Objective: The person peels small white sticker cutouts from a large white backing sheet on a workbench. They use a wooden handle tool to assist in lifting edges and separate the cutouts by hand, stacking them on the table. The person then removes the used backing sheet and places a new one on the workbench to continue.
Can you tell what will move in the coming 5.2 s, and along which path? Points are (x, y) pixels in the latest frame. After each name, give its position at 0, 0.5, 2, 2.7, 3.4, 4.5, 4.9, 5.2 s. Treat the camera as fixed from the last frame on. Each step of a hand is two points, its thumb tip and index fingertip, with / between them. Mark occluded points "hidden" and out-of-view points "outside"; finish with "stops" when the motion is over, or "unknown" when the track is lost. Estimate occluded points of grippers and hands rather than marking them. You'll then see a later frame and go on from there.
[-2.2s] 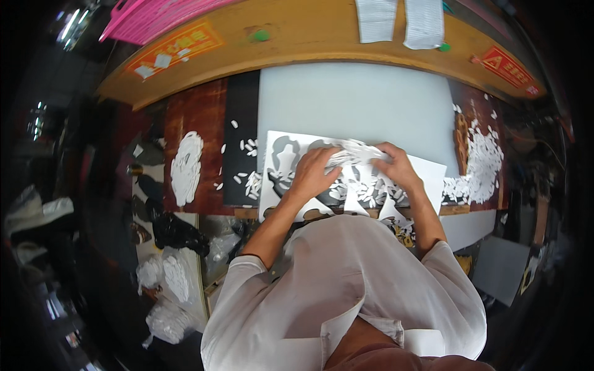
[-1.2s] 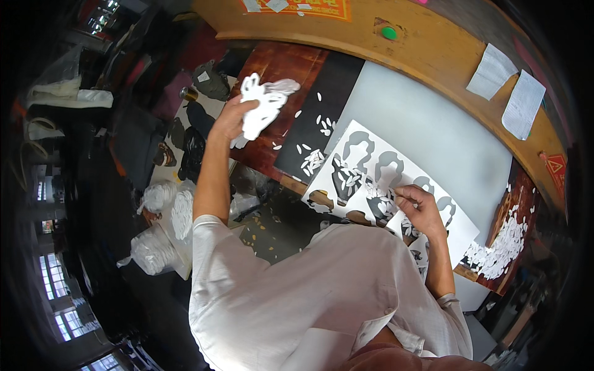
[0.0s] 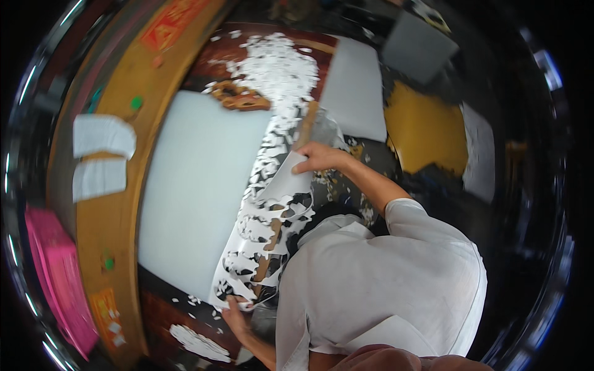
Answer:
white sheet riddled with cut-out holes: (263, 227) (359, 181) (492, 137) (478, 152) stops
large smooth white sheet: (355, 88) (355, 88) (355, 88) (355, 88) (355, 88) (336, 101) (340, 76) (340, 41)
left hand: (228, 295)/(236, 299) (289, 222)/(285, 241) (473, 77)/(464, 78) (531, 149)/(531, 145) (370, 95)/(366, 100) (314, 179)/(318, 186) (320, 171)/(324, 178) (321, 157)/(324, 161)
right hand: (296, 172)/(293, 166) (402, 158)/(397, 156) (524, 177)/(523, 179) (557, 214)/(555, 222) (429, 180)/(427, 181) (369, 140)/(374, 146) (371, 79)/(367, 81) (395, 34)/(395, 37)

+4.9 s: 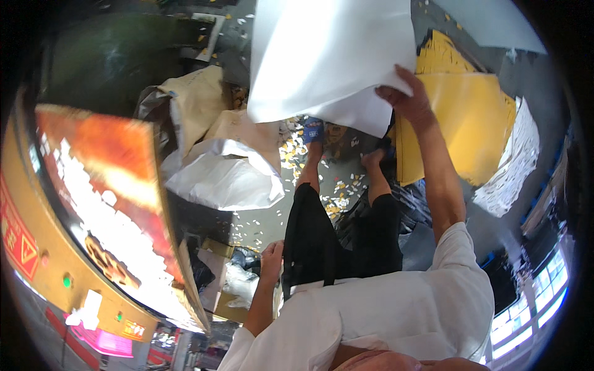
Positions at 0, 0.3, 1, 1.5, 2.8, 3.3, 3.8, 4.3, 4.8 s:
large smooth white sheet: (329, 54) outside (520, 220) outside (155, 297) (149, 297) (145, 289) (140, 285) (142, 285)
wooden cutting die with holes: (111, 262) (111, 262) (111, 262) (111, 262) (111, 262) (111, 262) (111, 262) (111, 240) (116, 211)
left hand: (280, 242)/(287, 242) (279, 234)/(286, 232) (309, 260)/(291, 253) (230, 329)/(219, 319) (147, 306)/(152, 298) (160, 299)/(162, 295) (157, 298)/(153, 299) (167, 292)/(154, 288) (167, 293)/(155, 288)
right hand: (399, 73)/(389, 71) (521, 53)/(520, 69) unknown

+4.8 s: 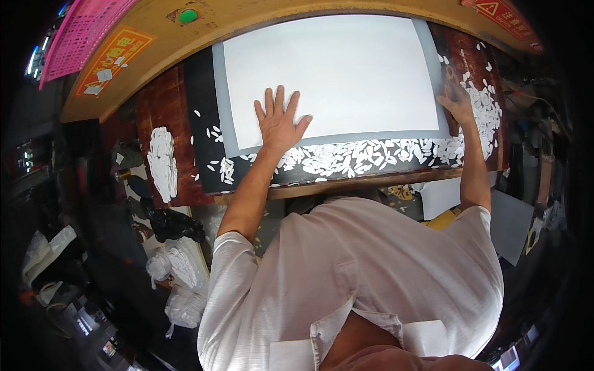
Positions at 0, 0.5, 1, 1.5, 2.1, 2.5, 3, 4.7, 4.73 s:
wooden cutting die with holes: (449, 95) (442, 89) (262, 96) (261, 103) (261, 115) hidden hidden (312, 217) (314, 219)
sliding press table with grey cutting board: (329, 97) (329, 97) (329, 97) (329, 97) (323, 122) (336, 133) (323, 142) (314, 229) (314, 229)
left hand: (308, 117)/(295, 94) (313, 118)/(303, 94) (254, 149)/(245, 141) (258, 153)/(249, 144) (249, 174)/(248, 169) (260, 171)/(257, 172) (256, 163)/(249, 170) (296, 238)/(287, 230) (296, 237)/(287, 229)
right hand: (440, 99)/(450, 83) (439, 86)/(439, 67) (253, 106)/(258, 80) (252, 121)/(257, 91) (289, 133)/(298, 115) (210, 147)/(213, 149) (299, 171)/(302, 167) (310, 227)/(310, 203) (313, 229)/(314, 204)

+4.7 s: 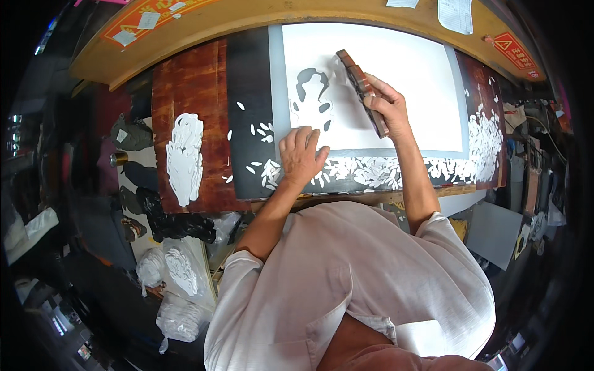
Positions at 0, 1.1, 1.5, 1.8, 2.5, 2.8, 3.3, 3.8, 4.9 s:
wooden cutting die with holes: (362, 92) (350, 97) hidden hidden hidden (353, 172) (363, 217) (388, 227) (386, 197)
sliding press table with grey cutting board: (362, 107) (370, 120) (383, 150) (369, 159) (377, 155) (367, 185) (370, 208) (370, 208) (371, 197)
left hand: (327, 149)/(318, 131) (315, 133)/(310, 119) (347, 178)/(340, 177) (346, 170)/(337, 173) (349, 181)/(341, 185) (346, 215)/(340, 213) (344, 232)/(341, 230) (355, 246)/(349, 236) (327, 251)/(323, 254)
right hand: (363, 100)/(362, 77) (350, 128)/(350, 113) (466, 163)/(475, 156) (414, 172)/(415, 162) (394, 184)/(395, 180) (377, 202)/(383, 187) (357, 232)/(359, 211) (386, 242)/(392, 216) (387, 226)/(395, 213)

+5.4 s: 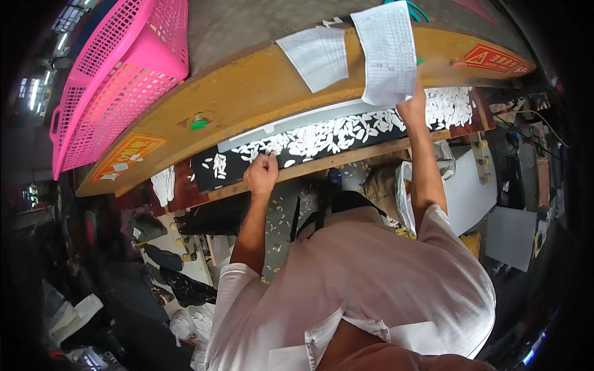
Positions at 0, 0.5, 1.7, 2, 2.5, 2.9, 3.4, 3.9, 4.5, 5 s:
wooden cutting die with holes: hidden hidden (367, 167) (381, 150) (382, 159) (379, 166) hidden hidden (389, 227) (389, 195)
sliding press table with grey cutting board: (325, 125) (323, 134) (337, 182) (337, 182) (337, 182) (352, 198) (357, 225) (344, 225) (353, 240) (349, 217)
left hand: (273, 155)/(268, 163) (272, 154)/(268, 164) (356, 214)/(349, 220) (359, 208)/(353, 210) (354, 213)/(352, 214) (352, 212)/(349, 214) (366, 246)/(360, 248) (367, 244)/(362, 247) (377, 269)/(372, 270) (375, 242)/(374, 245)
right hand: (400, 80)/(416, 64) (364, 140)/(368, 142) (365, 178)/(360, 153) (383, 162)/(381, 139) (377, 187)/(377, 171) (373, 192)/(373, 177) (439, 226)/(457, 209) (400, 237)/(400, 232) (399, 249)/(404, 236) (394, 216)/(393, 197)

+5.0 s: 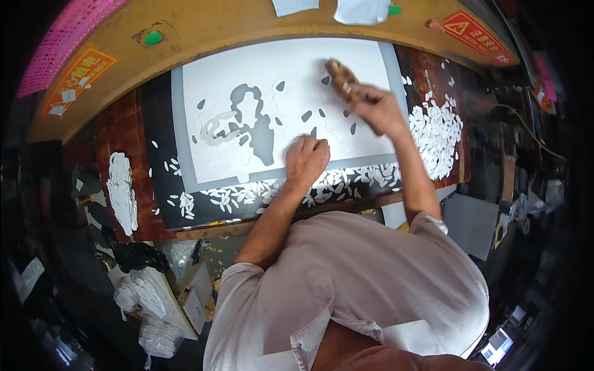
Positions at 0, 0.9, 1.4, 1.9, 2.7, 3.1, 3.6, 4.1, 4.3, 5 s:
wooden cutting die with holes: (344, 82) (375, 100) hidden hidden (378, 115) (382, 89) (434, 140) (439, 136) (428, 133) (437, 122)
sliding press table with grey cutting board: (292, 122) (292, 122) (304, 156) (300, 171) (300, 146) (297, 118) stops
left hand: (323, 148)/(322, 149) (319, 153)/(323, 145) (334, 192)/(335, 185) (337, 200)/(330, 199) (356, 176)/(354, 173) (359, 149)/(363, 142) (355, 146)/(360, 139) stops
right hand: (348, 108)/(348, 89) (364, 125)/(369, 110) (408, 160)/(433, 143) (368, 192)/(370, 183) (376, 133)/(389, 113) (383, 110)/(387, 91) (461, 141)/(438, 127) (454, 142)/(434, 130) (447, 139)/(427, 130) (440, 119)/(437, 110)

